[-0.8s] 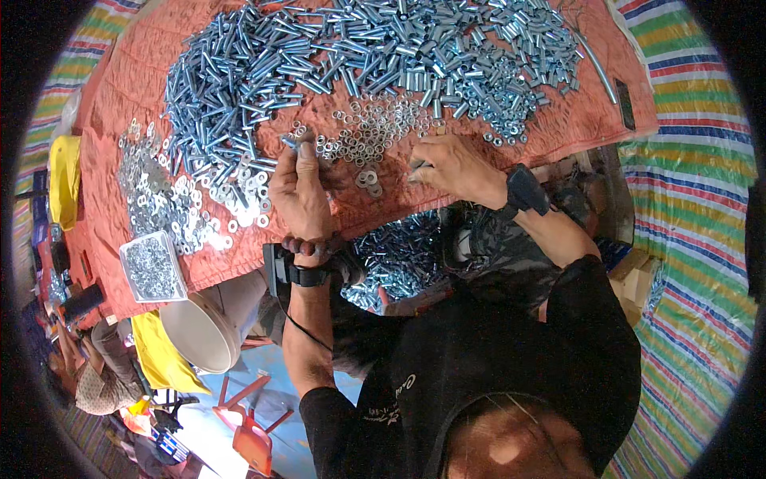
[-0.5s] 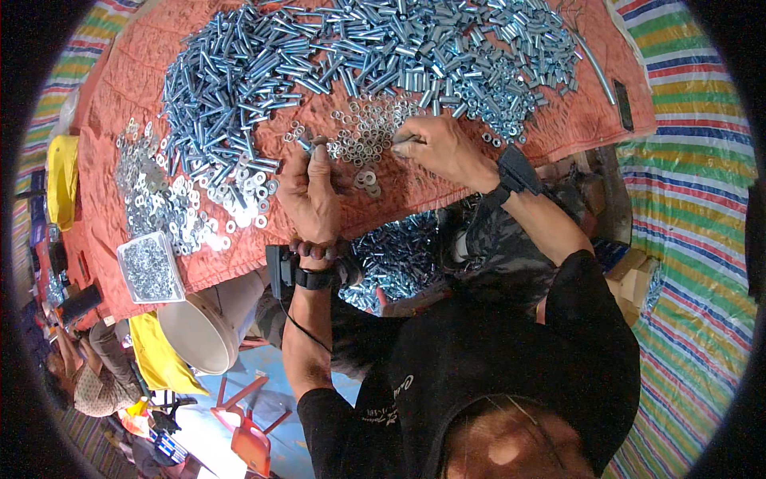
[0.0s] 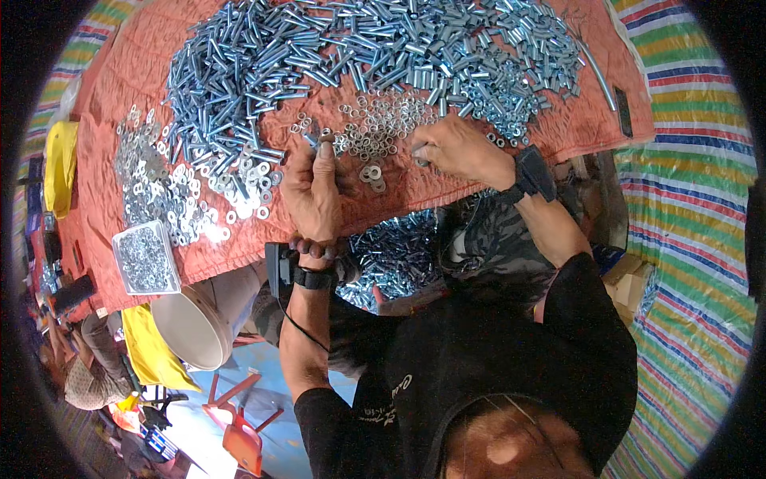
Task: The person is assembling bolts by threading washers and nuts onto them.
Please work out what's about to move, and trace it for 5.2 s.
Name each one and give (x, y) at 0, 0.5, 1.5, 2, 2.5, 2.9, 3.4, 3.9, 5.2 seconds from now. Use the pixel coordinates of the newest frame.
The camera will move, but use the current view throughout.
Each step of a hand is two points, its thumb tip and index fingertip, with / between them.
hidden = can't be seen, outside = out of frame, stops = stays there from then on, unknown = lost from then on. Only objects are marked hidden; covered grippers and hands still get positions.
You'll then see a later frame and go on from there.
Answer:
silver-blue bolt: (312, 143) (318, 142) (351, 153) (378, 166) (383, 166) (380, 156) (383, 154) (423, 168) (402, 158)
silver-blue hex nut: hidden hidden hidden hidden hidden hidden (490, 138) (434, 164) (409, 151)
left hand: (325, 146)/(335, 143) (332, 146)/(343, 156) (358, 157)/(353, 159) (374, 175)/(375, 161) (375, 174)/(379, 157) (383, 163)/(379, 155) (390, 159)/(381, 156) (412, 186)/(413, 164) (406, 163)/(400, 157)
right hand: (419, 154)/(417, 147) (399, 152)/(404, 141) (399, 152)/(400, 140) (385, 142)/(386, 143) (398, 151)/(398, 157) (437, 123)/(440, 131) (489, 147)/(492, 135) (438, 177)/(431, 159) (440, 172)/(419, 150)

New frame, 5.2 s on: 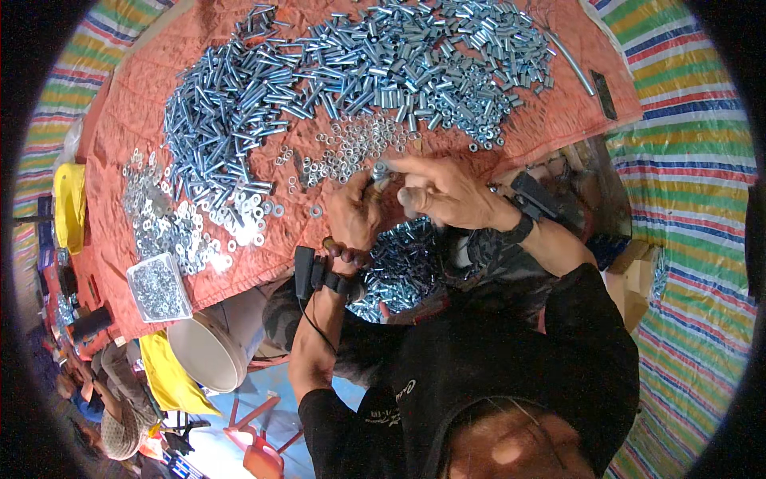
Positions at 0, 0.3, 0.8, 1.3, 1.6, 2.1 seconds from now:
silver-blue bolt: (378, 176) (371, 177) (379, 186) (389, 202) (404, 236) hidden
silver-blue hex nut: (381, 169) (374, 171) (382, 182) (393, 197) (406, 232) hidden
left hand: (382, 181)/(377, 175) (378, 181)/(374, 175) (384, 192)/(376, 192) (397, 211)/(394, 207) (409, 251)/(403, 244) (293, 210)/(285, 213)
right hand: (404, 185)/(389, 167) (398, 206)/(385, 178) (408, 175)/(412, 178) (396, 203)/(387, 191) (414, 235)/(416, 228) (392, 212)/(404, 212)

